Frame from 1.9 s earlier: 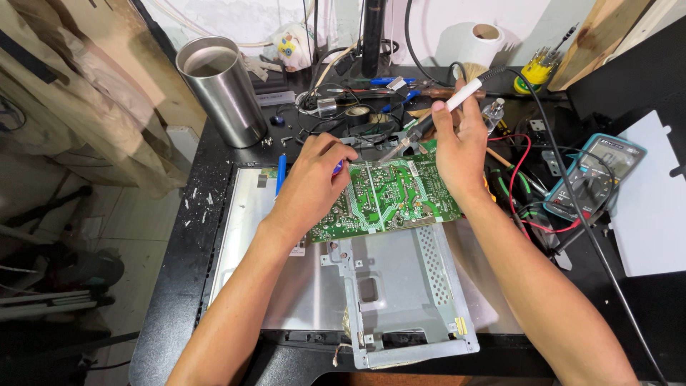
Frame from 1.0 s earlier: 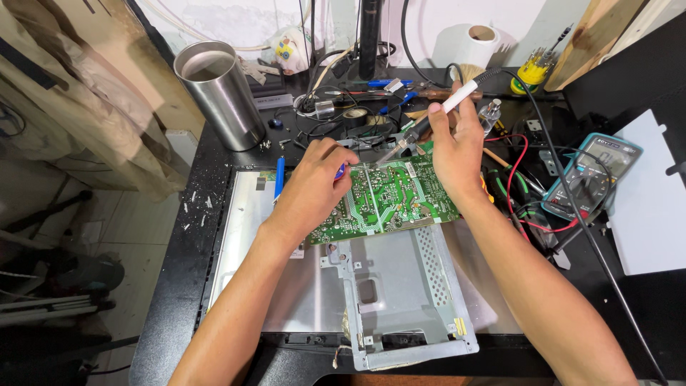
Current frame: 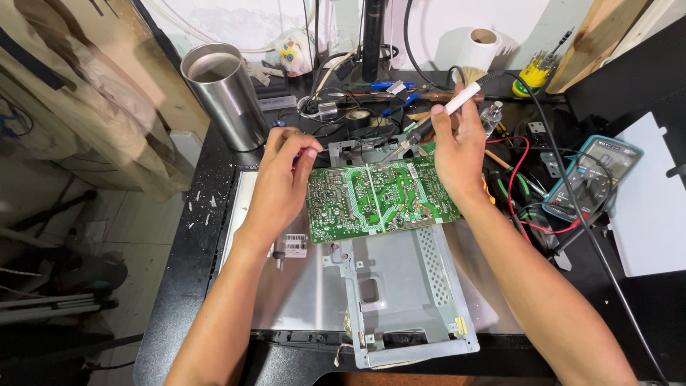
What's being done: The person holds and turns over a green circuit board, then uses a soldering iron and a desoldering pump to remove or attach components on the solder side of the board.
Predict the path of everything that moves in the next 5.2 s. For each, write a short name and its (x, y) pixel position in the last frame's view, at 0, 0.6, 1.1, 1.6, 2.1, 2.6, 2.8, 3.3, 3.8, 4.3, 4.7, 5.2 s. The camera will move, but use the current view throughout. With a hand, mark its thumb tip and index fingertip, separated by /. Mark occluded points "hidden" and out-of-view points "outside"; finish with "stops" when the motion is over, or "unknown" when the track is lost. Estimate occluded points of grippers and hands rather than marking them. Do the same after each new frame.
small purple solder wire spool: (299, 159) (326, 168) (338, 177) (347, 175) (352, 178) (354, 179) (354, 180) (358, 179) (311, 163) (335, 176) (350, 178) (351, 178)
left hand: (315, 153)/(317, 148) (339, 169)/(337, 151) (347, 182)/(348, 166) (356, 179)/(354, 163) (360, 179)/(357, 169) (362, 181)/(359, 169) (362, 181)/(360, 169) (363, 180)/(362, 170) (327, 161)/(327, 151) (347, 174)/(357, 164) (359, 177)/(364, 162) (358, 179)/(365, 164)

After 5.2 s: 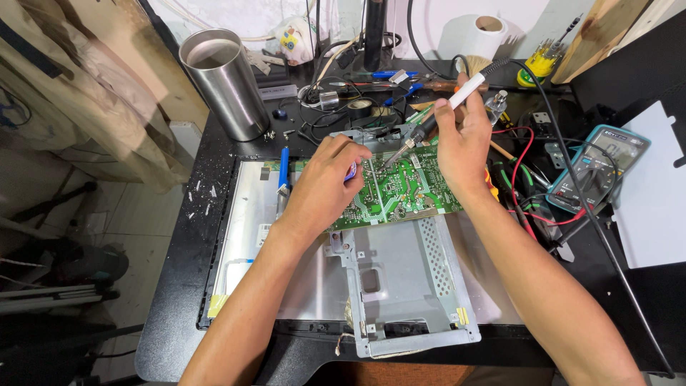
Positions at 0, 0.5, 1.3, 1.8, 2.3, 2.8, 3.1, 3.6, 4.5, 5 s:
white-handled soldering iron: (443, 109) (443, 109) (456, 100) (439, 111) (437, 113) (437, 116) (437, 121) (436, 127) (449, 131) (454, 129)
small purple solder wire spool: (352, 170) (352, 171) (288, 151) (300, 158) (318, 166) (324, 167) (324, 167) (328, 167) (320, 141) (316, 132)
left hand: (359, 171)/(366, 155) (359, 171)/(366, 157) (307, 143)/(309, 135) (318, 154)/(319, 143) (334, 164)/(336, 154) (338, 164)/(341, 154) (340, 163)/(343, 153) (341, 165)/(345, 155) (333, 141)/(335, 137) (332, 135)/(341, 126)
right hand: (440, 102)/(462, 76) (439, 101)/(460, 76) (455, 92)/(471, 72) (434, 104)/(459, 78) (432, 107)/(455, 85) (431, 108)/(456, 89) (432, 111)/(463, 101) (431, 116)/(461, 108) (443, 117)/(473, 114) (455, 126)/(478, 113)

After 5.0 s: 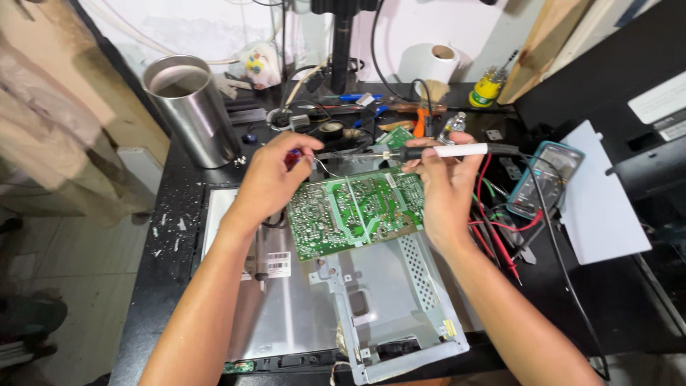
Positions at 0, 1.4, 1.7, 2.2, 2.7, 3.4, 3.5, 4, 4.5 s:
white-handled soldering iron: (429, 152) (412, 176) (409, 176) (404, 182) (404, 184) (399, 189) (399, 190) (395, 194) (403, 192)
right hand: (430, 150)/(449, 137) (409, 172)/(420, 167) (407, 173)/(418, 168) (401, 179)/(418, 173) (399, 182)/(418, 177) (395, 186)/(416, 181) (394, 186)/(416, 181) (388, 191)/(409, 187) (398, 188)/(420, 183)

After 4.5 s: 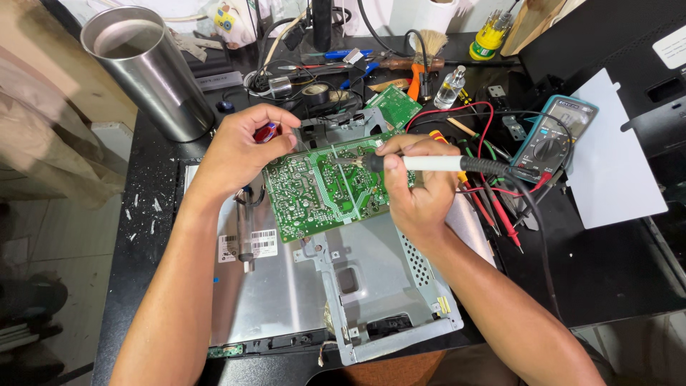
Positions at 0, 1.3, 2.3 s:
left hand: (294, 140)/(297, 128) (306, 146)/(308, 133) (305, 145)/(307, 134)

